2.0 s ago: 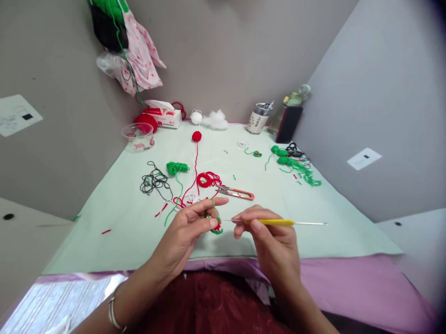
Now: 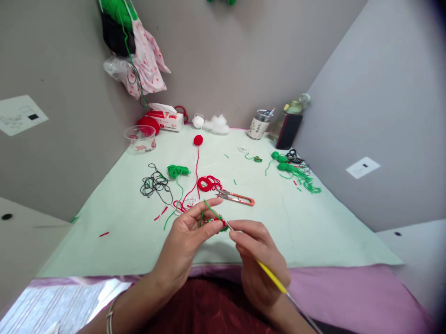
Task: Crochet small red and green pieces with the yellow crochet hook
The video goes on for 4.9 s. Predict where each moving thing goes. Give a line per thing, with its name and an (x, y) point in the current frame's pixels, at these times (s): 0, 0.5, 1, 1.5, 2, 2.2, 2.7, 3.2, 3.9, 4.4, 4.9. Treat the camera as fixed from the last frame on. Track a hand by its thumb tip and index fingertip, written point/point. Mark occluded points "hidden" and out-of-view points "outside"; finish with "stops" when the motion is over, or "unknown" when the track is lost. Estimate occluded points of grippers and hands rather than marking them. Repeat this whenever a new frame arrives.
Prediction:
yellow crochet hook: (270, 275) (276, 245) (274, 224) (286, 245) (288, 250) (285, 249) (287, 250) (279, 278) (276, 246) (259, 238) (256, 229)
small red and green crochet piece: (222, 225) (229, 232) (225, 230) (221, 228) (222, 228) (222, 228) (222, 228) (221, 228) (226, 234) stops
left hand: (227, 217)/(222, 200) (233, 227)/(230, 208) (229, 223)/(225, 204) (226, 220)/(221, 201) (224, 219)/(221, 201) (225, 221)/(222, 204) (224, 220)/(221, 204) (225, 222)/(221, 205) (232, 229)/(223, 198) (233, 230)/(219, 199) (203, 198)/(197, 196)
right hand: (238, 242)/(231, 236) (246, 227)/(233, 224) (258, 221)/(244, 222) (255, 234)/(241, 229) (256, 236)/(241, 230) (254, 234)/(240, 228) (254, 236)/(240, 231) (241, 244)/(228, 236) (244, 229)/(232, 227) (232, 227)/(228, 225) (232, 223)/(229, 220)

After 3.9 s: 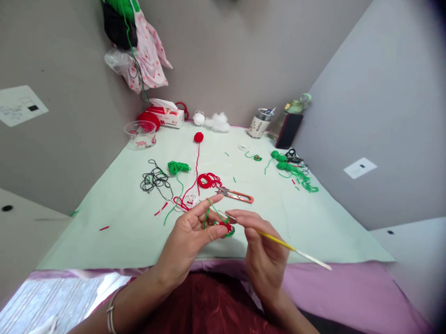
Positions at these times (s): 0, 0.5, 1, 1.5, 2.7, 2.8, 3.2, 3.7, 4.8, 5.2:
yellow crochet hook: (276, 240) (259, 233) (257, 224) (255, 228) (275, 235) (274, 230) (270, 242) (283, 233) (250, 253) (276, 220)
small red and green crochet piece: (227, 229) (227, 226) (227, 228) (223, 232) (234, 229) (233, 229) (230, 225) (222, 225) (223, 228) (218, 225)
left hand: (233, 223)/(224, 194) (234, 225)/(220, 195) (204, 194)/(199, 192) (191, 186)/(186, 185) (235, 226)/(233, 205) (234, 225)/(232, 205) (233, 220)/(224, 186) (224, 216)/(224, 195) (230, 215)/(224, 194) (225, 216)/(225, 201)
right hand: (245, 224)/(233, 222) (233, 222)/(230, 220) (233, 218)/(230, 215) (228, 226)/(228, 223) (239, 221)/(235, 218) (238, 218)/(236, 216) (237, 225)/(227, 218) (255, 223)/(246, 218) (232, 224)/(222, 215) (254, 215)/(245, 214)

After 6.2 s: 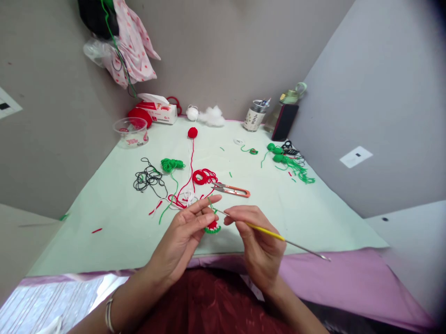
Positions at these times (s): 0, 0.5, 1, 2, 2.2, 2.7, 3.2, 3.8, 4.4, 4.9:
yellow crochet hook: (268, 232) (265, 227) (254, 243) (259, 231) (266, 226) (265, 213) (292, 197) (234, 154) (239, 156) (206, 180)
small red and green crochet piece: (213, 225) (219, 231) (217, 230) (218, 231) (215, 231) (213, 233) (214, 231) (212, 165) (200, 176) (206, 170)
left hand: (218, 211)/(219, 196) (225, 218)/(223, 198) (224, 215)/(224, 200) (223, 217)/(223, 197) (220, 216)/(221, 197) (223, 220)/(224, 202) (224, 219)/(223, 213) (218, 165)/(211, 168) (214, 165)/(207, 168) (213, 162)/(207, 166)
right hand: (238, 219)/(227, 215) (234, 217)/(224, 216) (227, 225)/(217, 216) (228, 218)/(217, 213) (239, 217)/(230, 215) (243, 214)/(233, 219) (271, 192)/(257, 191) (221, 157)/(217, 170) (219, 160)/(218, 151) (206, 182)/(201, 174)

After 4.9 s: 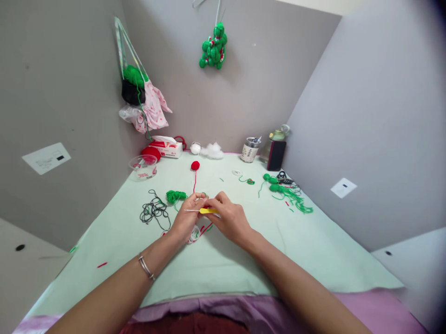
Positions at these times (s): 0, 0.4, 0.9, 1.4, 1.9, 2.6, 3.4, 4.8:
yellow crochet hook: (206, 212) (223, 194) (220, 198) (225, 193) (229, 192) (224, 196) (219, 197) (212, 217)
small red and green crochet piece: (207, 203) (211, 198) (211, 204) (214, 200) (216, 200) (213, 210) (208, 209) (249, 182)
left hand: (213, 196)/(207, 198) (214, 202)/(204, 195) (210, 198)/(208, 203) (219, 204)/(213, 206) (218, 203)/(213, 204) (217, 201)/(210, 209) (214, 200)/(206, 209) (189, 216)/(186, 216)
right hand: (206, 213)/(202, 206) (213, 195)/(214, 203) (209, 205)/(212, 205) (211, 201)/(218, 201) (216, 200)/(223, 201) (212, 202)/(215, 199) (208, 203)/(212, 203) (204, 229)/(204, 224)

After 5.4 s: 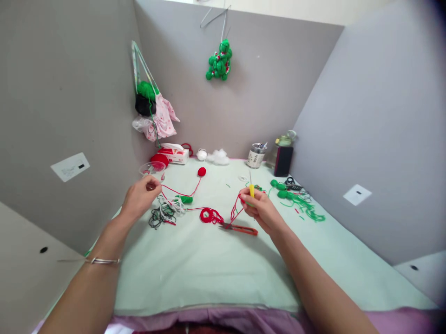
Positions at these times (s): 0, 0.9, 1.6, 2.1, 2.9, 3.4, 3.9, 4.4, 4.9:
yellow crochet hook: (252, 191) (244, 210) (257, 192) (249, 197) (243, 200) (239, 202) (247, 196) (252, 198) (242, 201)
loose coil of red yarn: (208, 215) (209, 215) (199, 197) (138, 179) (202, 207) stops
orange thread snips: (240, 228) (240, 228) (241, 207) (244, 215) hidden hidden hidden (242, 207) (260, 213)
tangle of white yarn: (171, 204) (165, 212) stops
left hand: (161, 187)/(159, 188) (214, 208)/(215, 201) (204, 188)/(202, 190) (144, 160)/(145, 159) (177, 171)/(174, 181) (209, 197)/(208, 185) (219, 210)/(218, 217) (217, 207)/(216, 215) (228, 223)/(227, 232)
right hand: (239, 195)/(241, 198) (237, 221)/(239, 217) (241, 191)/(233, 198) (242, 201)/(241, 210) (236, 204)/(235, 213) (229, 205)/(229, 215) (235, 193)/(237, 203) (238, 194)/(240, 201) (227, 202)/(229, 208)

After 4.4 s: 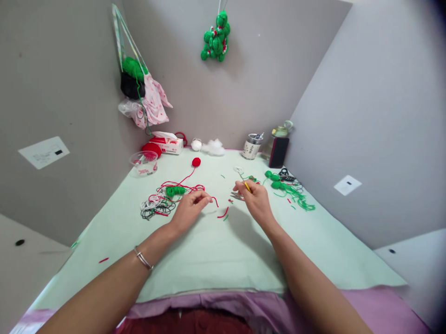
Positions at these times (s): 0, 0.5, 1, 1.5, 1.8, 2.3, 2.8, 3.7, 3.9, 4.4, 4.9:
yellow crochet hook: (247, 187) (237, 190) (236, 192) (234, 196) (242, 191) (234, 199) (240, 203) (256, 226) (269, 239) (254, 266) (270, 248)
orange thread snips: (238, 196) (256, 201) stops
left hand: (212, 197)/(210, 204) (222, 213)/(221, 221) (219, 207)/(217, 215) (212, 199)/(212, 207) (218, 207)/(218, 215) (215, 202)/(217, 203) (220, 212)/(218, 217) (212, 223)/(210, 228) (209, 220)/(206, 226) (211, 226)/(209, 232) (216, 232)/(211, 241)
right hand: (233, 183)/(235, 191) (222, 191)/(224, 198) (218, 198)/(222, 197) (216, 202)/(219, 205) (222, 194)/(222, 195) (216, 210)/(218, 210) (218, 211)/(221, 212) (248, 206)/(225, 218) (270, 225)/(238, 243) (224, 242)/(222, 242) (234, 235)/(231, 238)

